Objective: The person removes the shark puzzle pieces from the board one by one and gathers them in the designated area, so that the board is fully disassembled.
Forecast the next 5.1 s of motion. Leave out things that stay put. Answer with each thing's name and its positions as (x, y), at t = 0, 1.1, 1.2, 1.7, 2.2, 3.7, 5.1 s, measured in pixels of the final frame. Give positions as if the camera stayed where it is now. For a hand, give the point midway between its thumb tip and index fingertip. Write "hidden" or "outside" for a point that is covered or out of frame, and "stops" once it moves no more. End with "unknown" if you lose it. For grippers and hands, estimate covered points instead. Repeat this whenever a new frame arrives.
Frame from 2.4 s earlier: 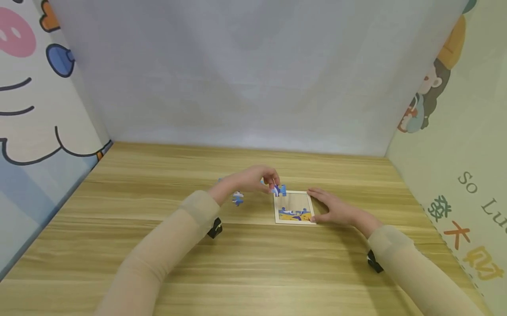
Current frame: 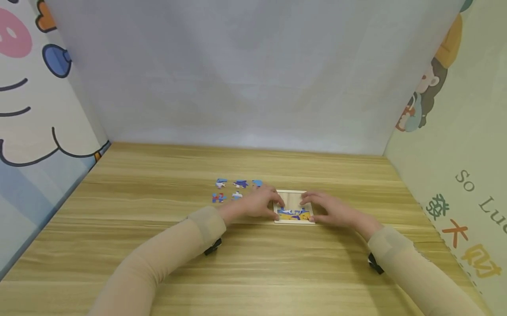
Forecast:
blue and yellow corner puzzle piece: (284, 214) (283, 213) (283, 213) (283, 207) (270, 200) (216, 213) hidden
left hand: (278, 209) (278, 209) (278, 209) (278, 202) (265, 193) (214, 206) (275, 195)

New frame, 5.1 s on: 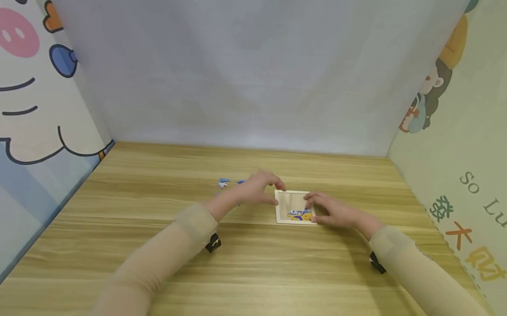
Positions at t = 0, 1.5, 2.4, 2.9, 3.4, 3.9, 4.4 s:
dark blue and yellow edge puzzle piece: (295, 215) (296, 215) (295, 205) (280, 190) (256, 200) (242, 210) (239, 213)
left hand: (277, 195) (287, 211) (286, 199) (271, 187) (249, 195) (237, 204) (234, 207)

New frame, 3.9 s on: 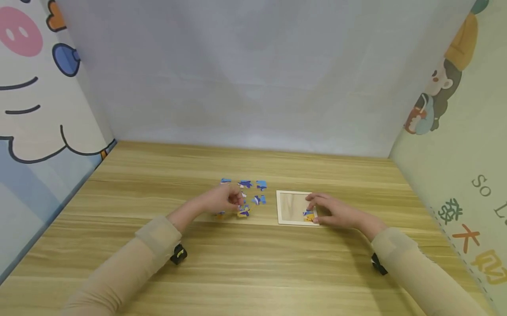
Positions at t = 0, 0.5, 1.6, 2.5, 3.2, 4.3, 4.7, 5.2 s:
orange and blue corner puzzle piece: (309, 216) (309, 216) (309, 216) (309, 216) (308, 214) (309, 212) (305, 207) (291, 200)
left hand: (238, 205) (236, 208) (268, 194) (298, 208) (298, 211) (299, 205) (297, 200) (283, 192)

